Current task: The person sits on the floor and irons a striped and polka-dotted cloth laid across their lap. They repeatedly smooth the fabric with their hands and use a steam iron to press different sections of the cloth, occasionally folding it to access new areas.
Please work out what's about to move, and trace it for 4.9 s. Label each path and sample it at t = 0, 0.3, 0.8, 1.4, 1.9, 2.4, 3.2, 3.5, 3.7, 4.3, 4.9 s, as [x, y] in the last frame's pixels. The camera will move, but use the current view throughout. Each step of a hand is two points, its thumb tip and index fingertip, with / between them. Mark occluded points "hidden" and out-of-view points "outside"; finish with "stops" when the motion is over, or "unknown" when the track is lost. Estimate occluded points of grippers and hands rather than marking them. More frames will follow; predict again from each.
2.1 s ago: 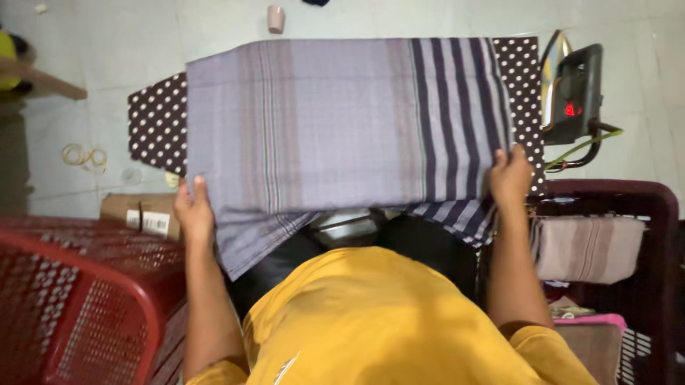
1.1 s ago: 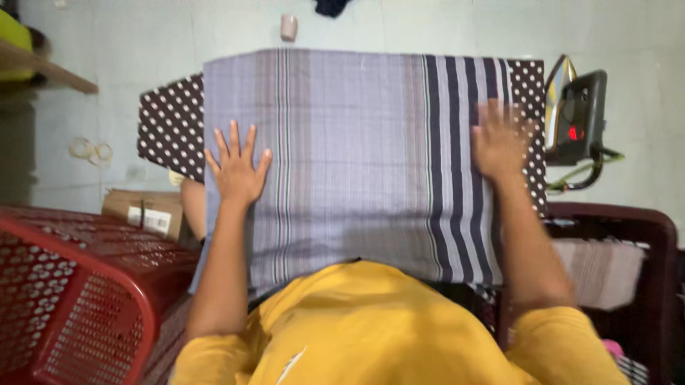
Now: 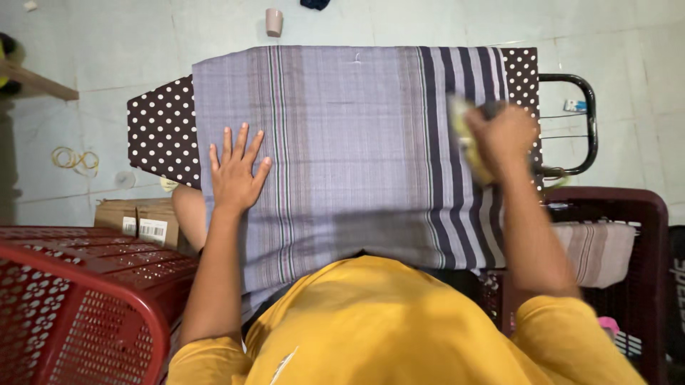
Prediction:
iron with green cord: [484, 139] [461, 155] [489, 98] [485, 86] [370, 88] [305, 151] [247, 81] [285, 106] [363, 105] [580, 102] [582, 102]
left hand: [269, 161]/[260, 134] [259, 159]/[255, 134] [273, 135]/[263, 130] [262, 117]/[243, 90] [216, 140]/[197, 152] [199, 169]/[202, 179] [207, 191]/[209, 195] [207, 149]/[185, 132] [235, 121]/[213, 97] [234, 130]/[188, 109] [225, 154]/[219, 161]
right hand: [467, 116]/[484, 120] [437, 149]/[447, 141] [468, 74]/[487, 82] [465, 62]/[489, 60] [345, 79]/[370, 72] [272, 162]/[285, 142] [211, 77]/[233, 61] [250, 99]/[274, 85] [338, 86]/[364, 76] [577, 72]/[608, 79] [521, 108]/[565, 102]

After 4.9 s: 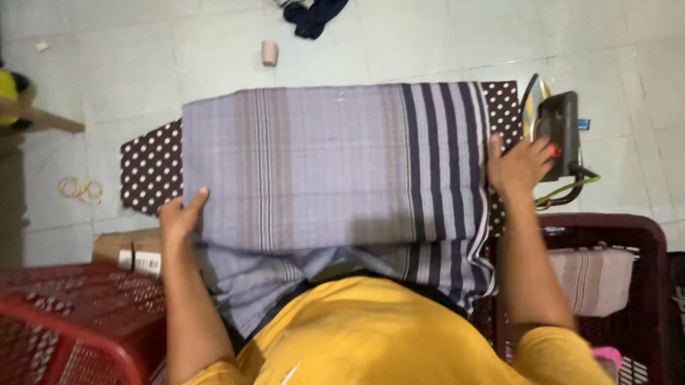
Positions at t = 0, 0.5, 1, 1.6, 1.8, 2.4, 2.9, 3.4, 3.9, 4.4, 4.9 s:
lavender striped cloth: [337, 187] [353, 181] [339, 194] [340, 185] [330, 181] [329, 180] [326, 184] [315, 179] [323, 173] [327, 177] [324, 171]
iron with green cord: [552, 128] [552, 128] [552, 128] [501, 136] [391, 203] [373, 195] [357, 132] [277, 107] [194, 133] [253, 131] [358, 146]
left hand: [204, 190]/[200, 196] [204, 235]/[196, 236] [207, 214]/[168, 207] [206, 171]/[204, 179] [196, 171]/[196, 174] [186, 169]/[193, 176] [187, 175]/[189, 181] [173, 212]/[155, 211] [180, 230]/[159, 228] [177, 227]/[160, 222] [201, 153]/[186, 130]
right hand: [493, 138]/[536, 132] [488, 217]/[508, 205] [558, 177]/[565, 180] [476, 122]/[501, 130] [368, 202]/[399, 195] [341, 203]/[372, 185] [332, 125]/[356, 117] [248, 98]/[278, 89] [167, 141]/[193, 124] [233, 121]/[259, 115] [344, 135]/[371, 128]

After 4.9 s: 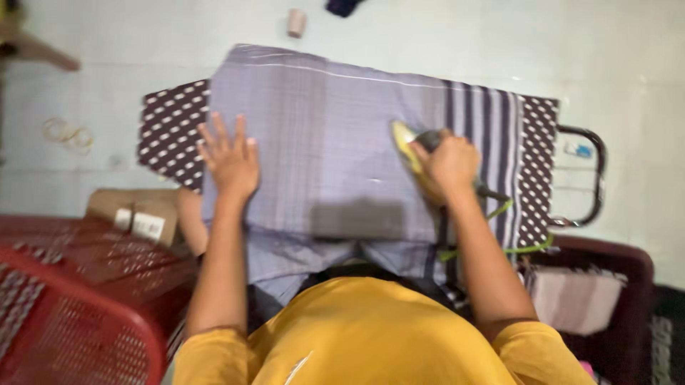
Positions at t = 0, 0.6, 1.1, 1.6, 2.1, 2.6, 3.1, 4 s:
lavender striped cloth: [359, 171] [359, 171] [359, 171] [368, 173] [368, 177] [369, 175] [365, 176] [345, 168]
iron with green cord: [430, 163] [605, 151] [605, 160] [598, 167] [598, 167] [607, 152] [463, 172] [470, 139]
left hand: [253, 140]/[240, 114] [256, 143]/[245, 120] [247, 163]/[211, 155] [242, 201]/[228, 196] [240, 208]/[209, 211] [232, 178]/[208, 184] [221, 122]/[206, 128] [206, 83]/[208, 89]
right hand: [408, 146]/[437, 143] [601, 123]/[629, 136] [592, 139]/[632, 132] [503, 215]/[517, 211] [579, 206]/[582, 210] [611, 133]/[629, 141] [428, 169]/[460, 173] [448, 121]/[470, 129]

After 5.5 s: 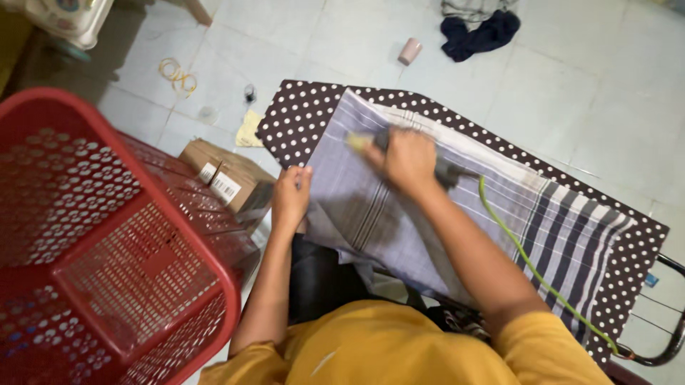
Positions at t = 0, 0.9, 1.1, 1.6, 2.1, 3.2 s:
lavender striped cloth: [455, 219] [443, 214] [443, 214] [443, 214] [450, 219] [419, 273]
iron with green cord: [401, 157] [456, 156] [508, 185] [674, 304] outside outside
left hand: [309, 168]/[303, 171] [354, 137]/[346, 111] [351, 137]/[339, 109] [355, 145]/[342, 111] [354, 127]/[337, 114] [339, 248]/[354, 231]
right hand: [363, 148]/[393, 144] [423, 132]/[451, 134] [476, 162]/[504, 166] [663, 274]/outside outside [498, 349]/[517, 322]

